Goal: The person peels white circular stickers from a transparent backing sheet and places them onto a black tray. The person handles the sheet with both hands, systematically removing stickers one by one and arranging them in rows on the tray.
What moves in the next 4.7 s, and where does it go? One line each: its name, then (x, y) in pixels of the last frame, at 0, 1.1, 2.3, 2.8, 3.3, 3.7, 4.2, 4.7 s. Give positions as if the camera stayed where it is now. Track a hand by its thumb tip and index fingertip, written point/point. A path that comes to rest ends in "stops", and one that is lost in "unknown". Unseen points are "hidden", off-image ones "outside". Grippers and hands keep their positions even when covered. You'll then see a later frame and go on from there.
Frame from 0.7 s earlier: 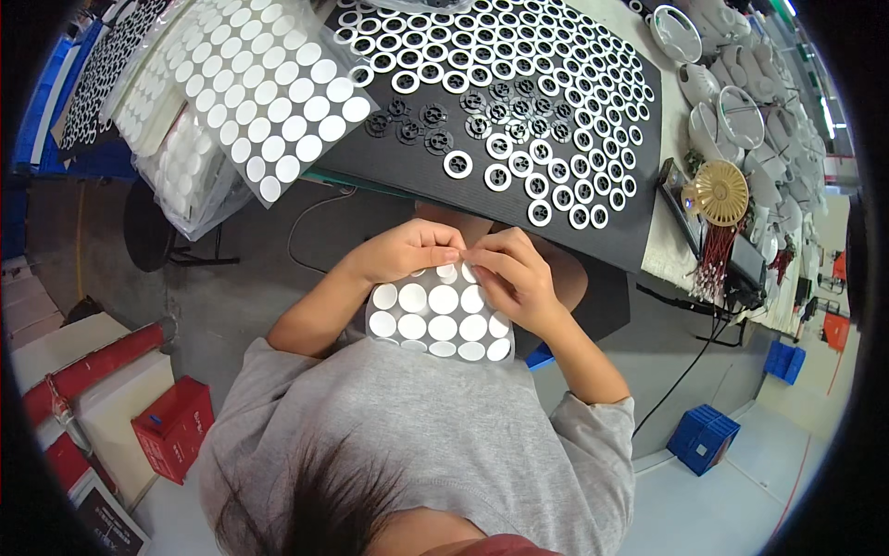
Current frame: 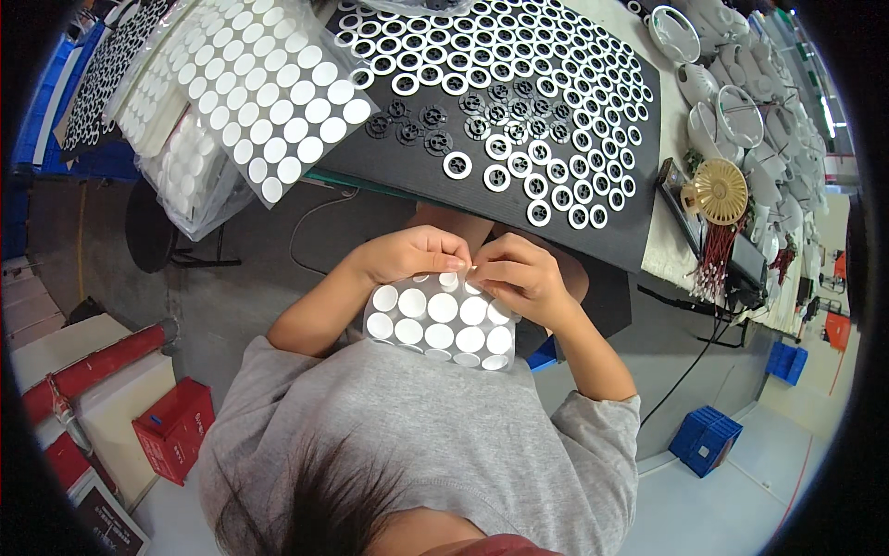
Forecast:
transparent sheet of white round stickers: (440, 314) (434, 284) (460, 270) (450, 285) (440, 294) (430, 299) (422, 302) (437, 290)
white ring sticker: (472, 270) (565, 132) stops
left hand: (464, 265)/(461, 279) (447, 270)/(450, 266) (466, 281)/(464, 231) (466, 275)/(444, 268) (464, 282)/(443, 282) (454, 277)/(441, 286) (447, 281)/(438, 289) (468, 266)/(465, 265)
right hand: (479, 287)/(475, 274) (572, 129)/(573, 126) (494, 264)/(493, 225) (494, 265)/(494, 240) (495, 267)/(496, 258) (495, 276)/(490, 261) (486, 277)/(486, 262) (489, 269)/(487, 258)

